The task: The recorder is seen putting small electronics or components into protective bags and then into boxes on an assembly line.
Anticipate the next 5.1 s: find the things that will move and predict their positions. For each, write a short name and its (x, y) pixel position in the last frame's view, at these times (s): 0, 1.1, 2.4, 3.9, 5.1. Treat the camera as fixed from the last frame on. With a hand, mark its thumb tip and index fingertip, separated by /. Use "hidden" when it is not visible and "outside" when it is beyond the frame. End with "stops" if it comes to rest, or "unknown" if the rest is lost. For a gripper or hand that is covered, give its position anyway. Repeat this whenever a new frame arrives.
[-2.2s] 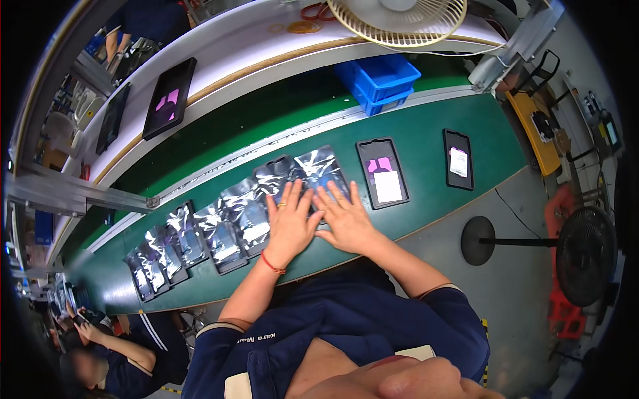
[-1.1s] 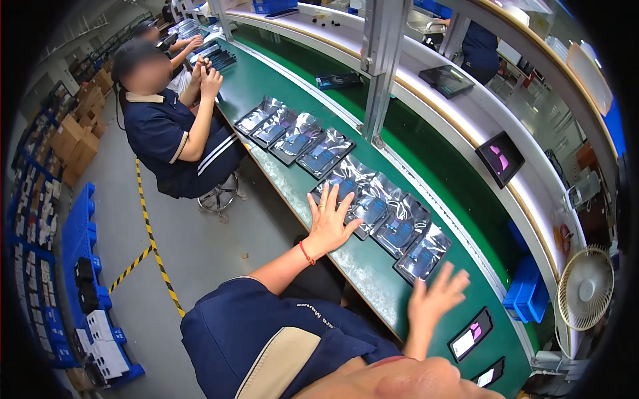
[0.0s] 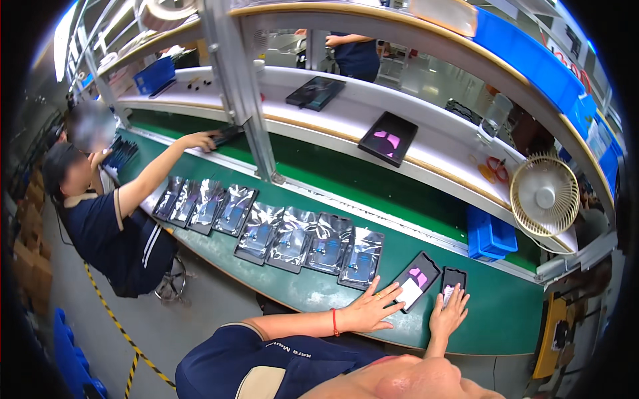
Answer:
black tray with pink pieces and white card: (414, 281) (420, 287) (408, 286) (399, 283) (400, 282)
shiny anti-static bag with component: hidden hidden hidden (370, 244) (401, 285)
left hand: (391, 327)/(404, 304) (381, 314)/(387, 311) (383, 316)/(387, 312) (381, 261)/(386, 251) (395, 322)/(403, 291)
right hand: (440, 297)/(460, 286) (437, 296)/(447, 293) (442, 299)/(451, 293) unknown

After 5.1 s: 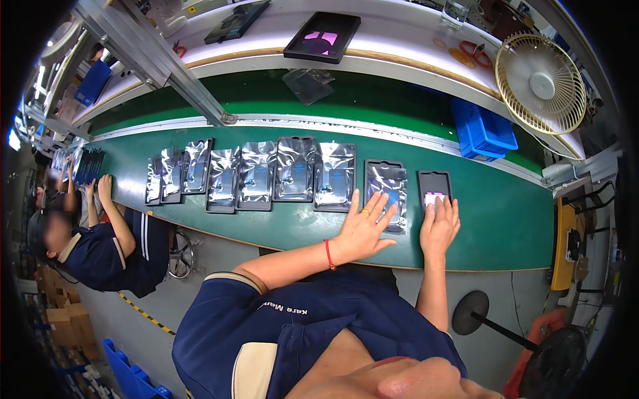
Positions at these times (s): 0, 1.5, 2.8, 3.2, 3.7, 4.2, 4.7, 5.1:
black tray with pink pieces and white card: (385, 195) (373, 189) (278, 177) stops
black tray with white and pink insert: (435, 194) (414, 194) (328, 173) stops
shiny anti-static bag with component: (386, 199) (373, 188) (278, 177) stops
shiny anti-static bag with component: hidden (415, 187) (328, 168) stops
shiny anti-static bag with component: (308, 86) (308, 86) (308, 86) (308, 86) (321, 71) (319, 68) (396, 142) (383, 184)
left hand: (392, 240)/(393, 204) (386, 229)/(379, 198) (297, 229)/(291, 214) (290, 229)/(281, 211) (297, 238)/(294, 219) (299, 230)/(294, 213) stops
right hand: (429, 206)/(438, 198) (425, 200)/(437, 184) (404, 209)/(414, 199) (385, 172)/(395, 160) (323, 80)/(327, 78) (328, 75)/(331, 73) (395, 143)/(398, 141) (391, 209)/(397, 193)

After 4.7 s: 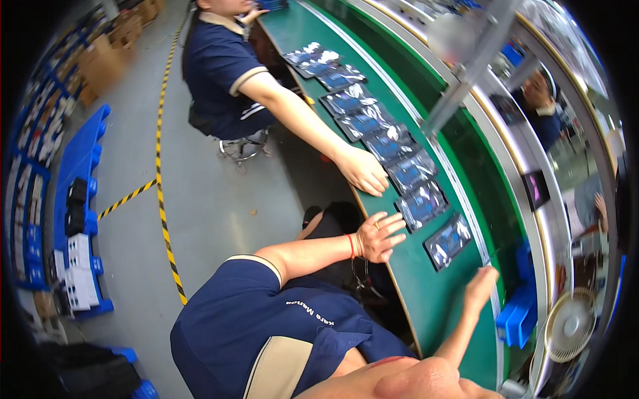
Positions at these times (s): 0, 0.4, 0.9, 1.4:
shiny anti-static bag with component: (486, 269) (458, 282) stops
left hand: (390, 249)/(403, 236) (390, 248)/(403, 235) (369, 250)/(384, 236) (364, 266)/(394, 262)
right hand: (482, 269)/(483, 270) (441, 300)/(455, 296) (414, 336)/(431, 332) (401, 319)/(414, 322)

